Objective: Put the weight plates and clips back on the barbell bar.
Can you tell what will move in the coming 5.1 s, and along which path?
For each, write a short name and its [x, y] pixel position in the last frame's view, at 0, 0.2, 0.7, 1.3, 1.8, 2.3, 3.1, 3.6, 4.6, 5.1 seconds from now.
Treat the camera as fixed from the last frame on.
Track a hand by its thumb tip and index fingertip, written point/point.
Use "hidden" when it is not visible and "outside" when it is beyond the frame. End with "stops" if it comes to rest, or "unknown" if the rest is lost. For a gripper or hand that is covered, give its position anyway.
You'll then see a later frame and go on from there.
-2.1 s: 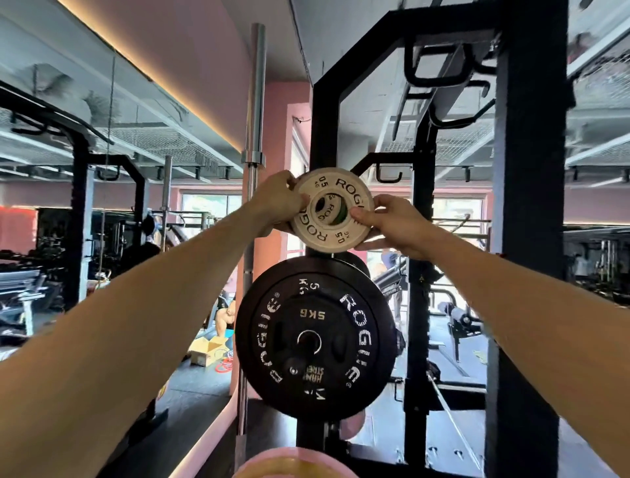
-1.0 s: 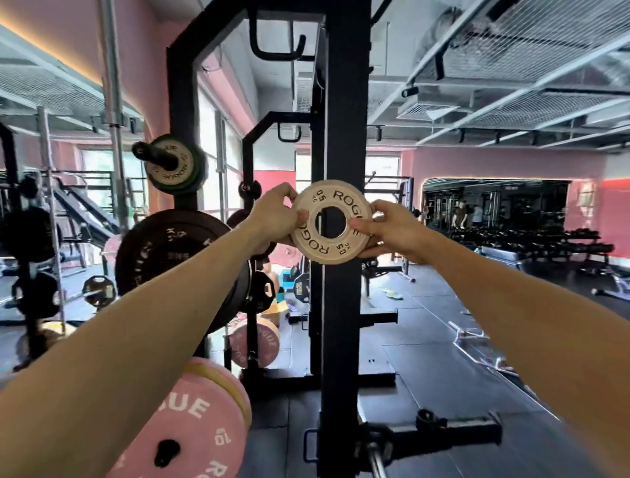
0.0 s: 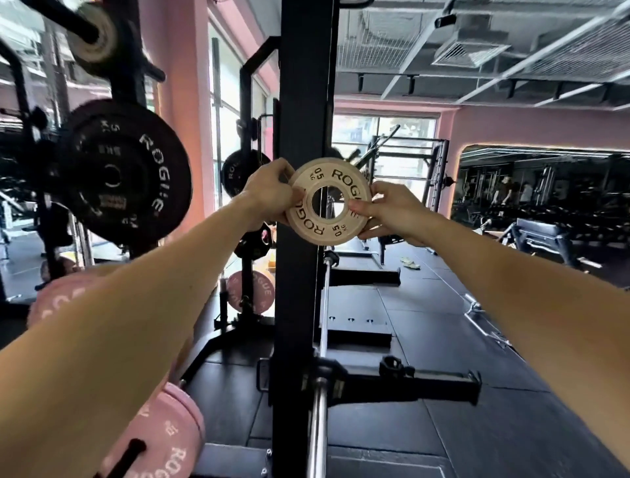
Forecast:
small white Rogue 0.5 kg plate: [329, 201] [331, 280] [325, 428] outside outside outside [321, 410] [322, 387] stops
left hand: [299, 198]/[296, 190] [304, 277]/[301, 270] [300, 420]/[298, 412] outside outside outside [303, 403]/[301, 399] [303, 385]/[300, 380] [356, 361]/[352, 350] [396, 376]/[393, 367]
right hand: [348, 212]/[358, 209] [349, 291]/[358, 288] [341, 436]/[351, 425] outside outside outside [331, 413]/[339, 416] [330, 388]/[341, 394] [382, 363]/[391, 365] [407, 372]/[410, 366]

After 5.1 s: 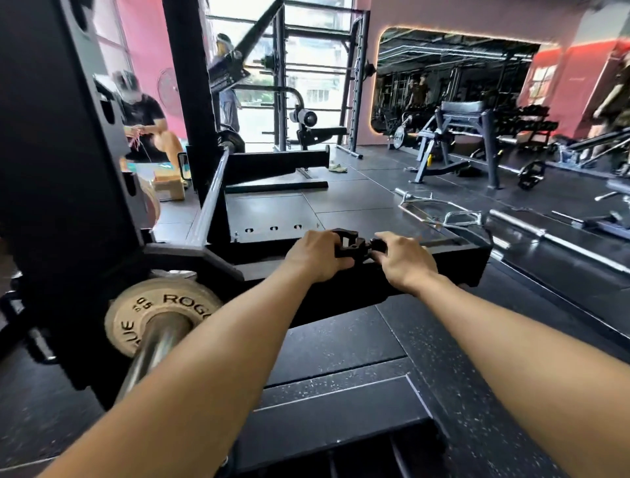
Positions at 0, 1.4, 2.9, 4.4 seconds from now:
black barbell collar clip: [353, 246] outside outside [201, 300]

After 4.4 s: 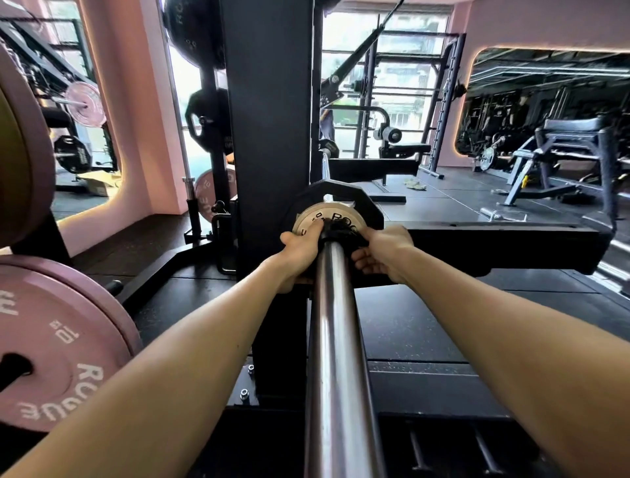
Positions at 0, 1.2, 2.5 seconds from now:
left hand: [319, 215]/[297, 237] [327, 200]/[306, 224] [319, 214]/[310, 223]
right hand: [364, 227]/[358, 248] [368, 247]/[358, 261] [354, 240]/[351, 236]

